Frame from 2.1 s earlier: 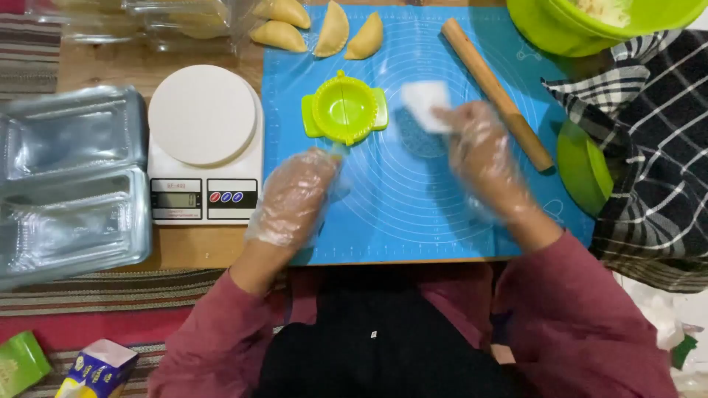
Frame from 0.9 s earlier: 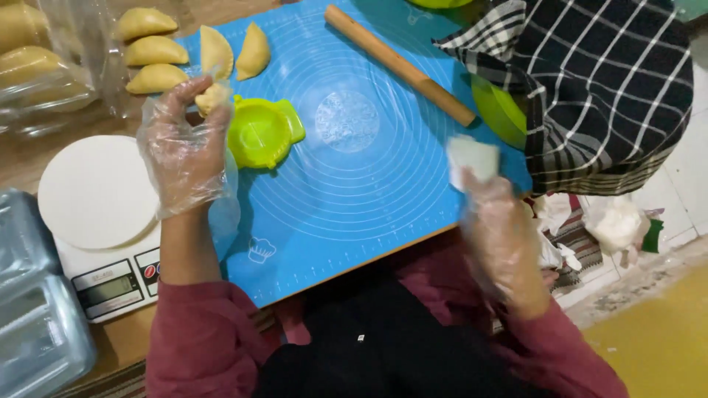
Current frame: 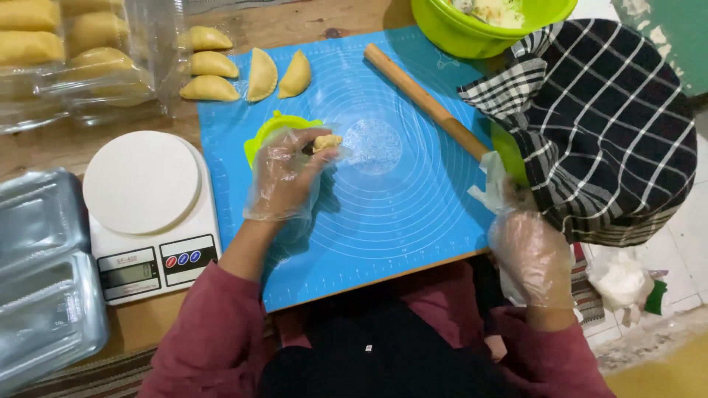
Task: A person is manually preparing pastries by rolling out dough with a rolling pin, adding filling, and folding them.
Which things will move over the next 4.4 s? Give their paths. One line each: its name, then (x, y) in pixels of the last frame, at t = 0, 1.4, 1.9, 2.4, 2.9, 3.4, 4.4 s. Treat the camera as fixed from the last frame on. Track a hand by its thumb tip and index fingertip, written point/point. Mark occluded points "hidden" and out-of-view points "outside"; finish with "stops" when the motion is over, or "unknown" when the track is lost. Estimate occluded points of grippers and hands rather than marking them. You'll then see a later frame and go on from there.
white tissue: (490, 182) (337, 262) (461, 166) (488, 197) stops
piece of yellow dough: (326, 144) (290, 125) (314, 138) (340, 147) (362, 131) (361, 146) (352, 147)
left hand: (337, 149)/(324, 129) (295, 119)/(293, 112) (326, 138)/(318, 132) (342, 156)/(335, 118) (364, 145)/(355, 104) (360, 150)/(357, 130) (356, 149)/(342, 128)
right hand: (504, 207)/(517, 218) (354, 259)/(345, 268) (479, 193)/(472, 184) (391, 174)/(387, 154) (364, 140)/(366, 110) (357, 153)/(354, 139) (343, 157)/(347, 149)

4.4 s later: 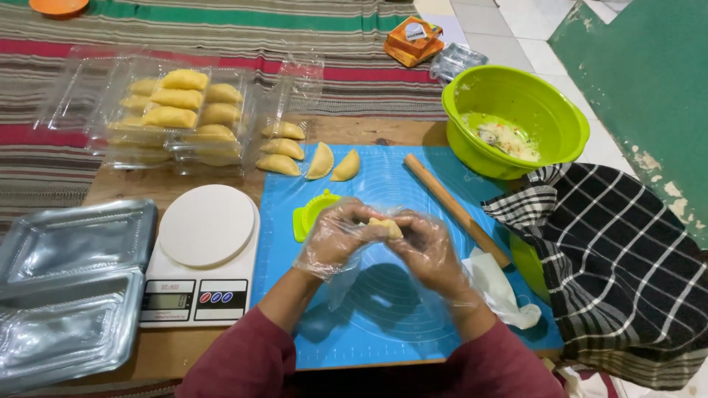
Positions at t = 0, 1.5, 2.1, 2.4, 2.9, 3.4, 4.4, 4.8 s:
piece of yellow dough: (386, 228) (390, 228) (394, 232) (396, 239) (386, 236) (397, 239) (387, 239) (391, 225)
left hand: (388, 231)/(380, 213) (382, 217)/(389, 217) (397, 239)/(390, 235) (394, 246)/(386, 250) (400, 246)/(389, 237) (398, 258)/(389, 245) (395, 241)/(392, 224) (395, 226)/(387, 224)
right hand: (379, 234)/(383, 228) (415, 214)/(399, 218) (405, 218)/(408, 216) (397, 225)/(399, 231) (389, 224)/(389, 223) (445, 210)/(412, 222) (391, 230)/(392, 241) (376, 234)/(390, 231)

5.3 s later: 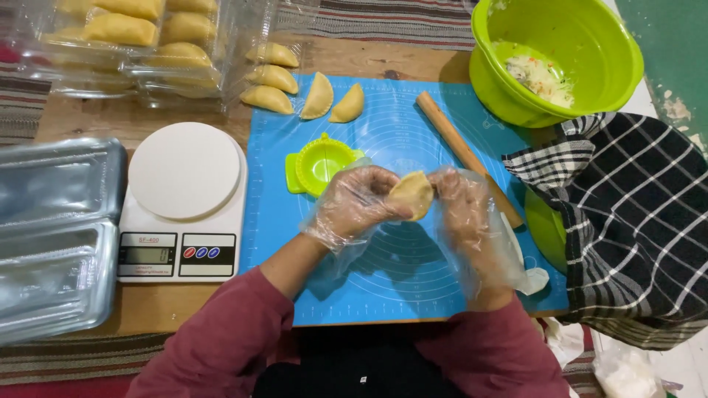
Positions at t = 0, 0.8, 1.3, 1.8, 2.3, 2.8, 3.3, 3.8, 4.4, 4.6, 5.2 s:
piece of yellow dough: (412, 196) (403, 187) (397, 200) (399, 192) (403, 191) (408, 246) (412, 258) (405, 182) (404, 180) (398, 189) (410, 205)
left hand: (418, 204)/(404, 189) (411, 185)/(402, 176) (403, 195)/(398, 193) (398, 176)/(395, 176) (402, 176)/(403, 173) (438, 258)/(427, 238) (434, 260)/(436, 245) (405, 179)/(400, 169) (403, 173)/(394, 166) (406, 185)/(396, 175) (415, 208)/(403, 197)
right hand: (410, 181)/(409, 195) (409, 187)/(422, 152) (396, 198)/(399, 190) (405, 199)/(413, 185) (442, 170)/(410, 161) (408, 169)/(526, 133) (487, 158)/(459, 157) (413, 171)/(409, 171) (390, 187)/(400, 181) (392, 195)/(402, 196) (416, 176)/(414, 186)

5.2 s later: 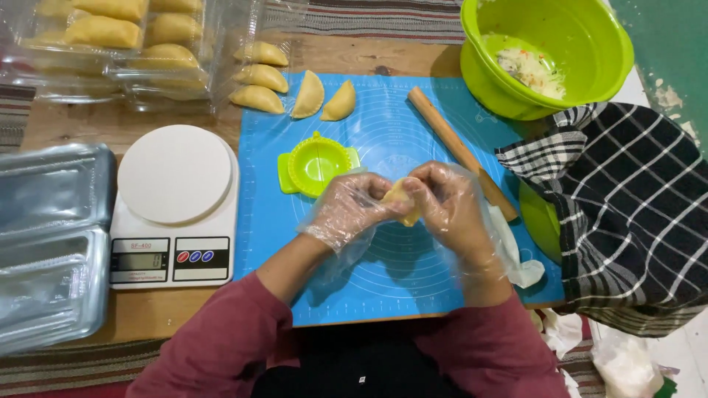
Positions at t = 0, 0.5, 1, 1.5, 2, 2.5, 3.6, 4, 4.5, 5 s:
piece of yellow dough: (403, 201) (395, 182) (390, 182) (383, 183) (389, 189) (395, 181) (408, 207) (411, 190) (402, 201) (404, 198)
left hand: (408, 205)/(396, 194) (414, 198)/(389, 178) (399, 184)/(382, 180) (382, 172)/(368, 171) (388, 176)/(384, 166) (396, 175)/(383, 167) (405, 208)/(401, 201) (399, 193)/(395, 181) stops
right hand: (407, 172)/(405, 182) (409, 171)/(402, 177) (431, 166)/(396, 179) (399, 180)/(395, 203) (385, 201)/(400, 218) (376, 199)/(389, 204) (397, 201)/(403, 195) (410, 185)/(405, 180) (390, 211)/(405, 213) (401, 194)/(404, 197)

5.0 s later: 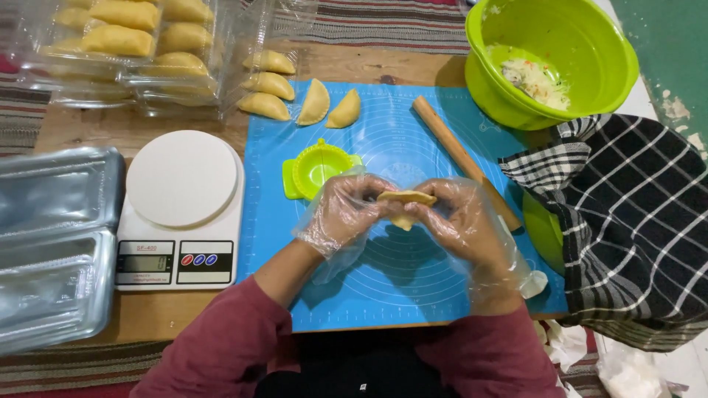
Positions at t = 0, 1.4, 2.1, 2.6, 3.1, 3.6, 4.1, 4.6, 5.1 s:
piece of yellow dough: (406, 206) (402, 201) (405, 199) (402, 198) (402, 197) (399, 186) (401, 178) (407, 198) (411, 218)
wooden rolling pin: (467, 163) (461, 160) (426, 209) (420, 205) (417, 199) (414, 184) (411, 178) (422, 199) (422, 221)
left hand: (402, 200)/(398, 189) (363, 188)/(371, 175) (394, 190)/(393, 149) (383, 180)/(382, 139) (370, 168)/(379, 126) (360, 151)/(374, 104) (374, 137)/(381, 97) (392, 169)/(392, 128) (396, 210)/(395, 164)
right hand: (402, 202)/(405, 204) (466, 177)/(466, 157) (425, 205)/(423, 194) (435, 158)/(450, 163) (446, 150)/(450, 153) (445, 128)/(451, 128) (434, 123)/(444, 103) (432, 157)/(451, 119) (427, 184)/(442, 146)

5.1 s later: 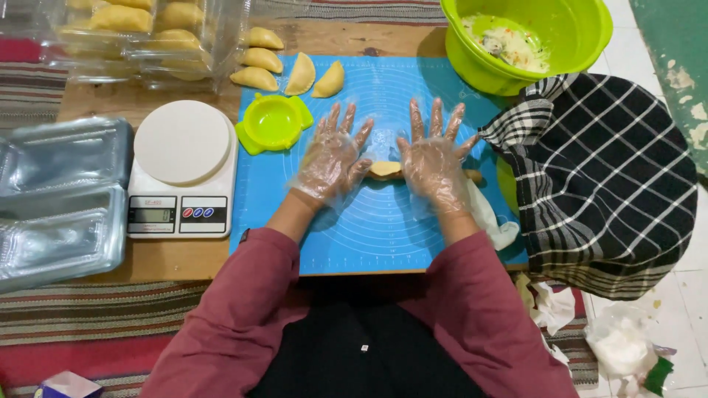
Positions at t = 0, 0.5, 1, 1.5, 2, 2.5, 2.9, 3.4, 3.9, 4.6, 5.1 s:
piece of yellow dough: (385, 169) (382, 182) (379, 154) (379, 137) (379, 119) (379, 138) (375, 149) (374, 156) (375, 168) (374, 153) (380, 145)
wooden rolling pin: (396, 172) (393, 182) (391, 158) (390, 138) (390, 121) (389, 139) (385, 151) (384, 158) (382, 167) (385, 154) (379, 148)
left hand: (371, 162)/(371, 121) (369, 179)/(368, 140) (364, 124)/(360, 87) (362, 100)/(360, 61) (366, 67)/(362, 29) (364, 106)/(362, 72) (366, 128)/(361, 91) (363, 138)/(359, 107) (366, 157)/(361, 124) (355, 138)/(357, 122) (358, 158)/(351, 148)
right hand: (398, 137)/(413, 102) (398, 154)/(411, 116) (400, 116)/(417, 77) (402, 87)/(420, 50) (406, 58)/(420, 27) (403, 89)/(419, 55) (395, 110)/(409, 74) (391, 124)/(401, 88) (389, 140)/(398, 104) (385, 165)/(379, 146) (385, 133)/(386, 132)

